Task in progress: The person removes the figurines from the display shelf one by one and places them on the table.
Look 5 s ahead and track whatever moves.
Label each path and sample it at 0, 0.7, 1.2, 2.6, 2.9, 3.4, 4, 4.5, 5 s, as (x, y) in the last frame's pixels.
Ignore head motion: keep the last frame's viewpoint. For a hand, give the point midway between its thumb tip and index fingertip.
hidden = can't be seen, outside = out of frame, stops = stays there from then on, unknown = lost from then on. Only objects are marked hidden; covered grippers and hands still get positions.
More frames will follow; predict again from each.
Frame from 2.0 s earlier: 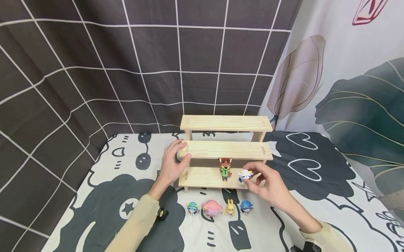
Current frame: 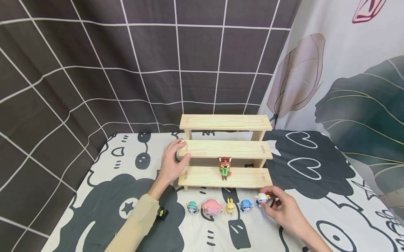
right hand: (266, 201) (263, 203) (264, 204) (272, 198) (265, 189) (250, 180) (239, 174) (234, 170) (231, 168)

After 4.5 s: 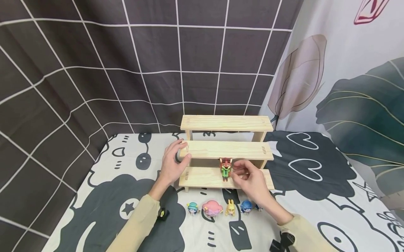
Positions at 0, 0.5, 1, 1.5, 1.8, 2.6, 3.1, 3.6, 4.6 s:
fox figurine in green shirt: (226, 169) (226, 169) (226, 169) (226, 169) (226, 169) (231, 171) (239, 174) (248, 177) (269, 190)
right hand: (235, 171) (232, 169) (231, 169) (231, 169) (231, 169) (237, 172) (245, 175) (255, 179) (276, 191)

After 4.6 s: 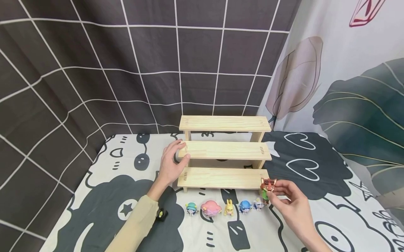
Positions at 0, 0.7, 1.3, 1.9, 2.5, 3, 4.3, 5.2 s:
fox figurine in green shirt: (267, 190) (276, 196) (278, 204) (278, 208) (276, 214) (275, 215) (275, 219) (274, 219)
right hand: (274, 190) (284, 197) (286, 204) (286, 210) (284, 215) (282, 216) (282, 218) (285, 214)

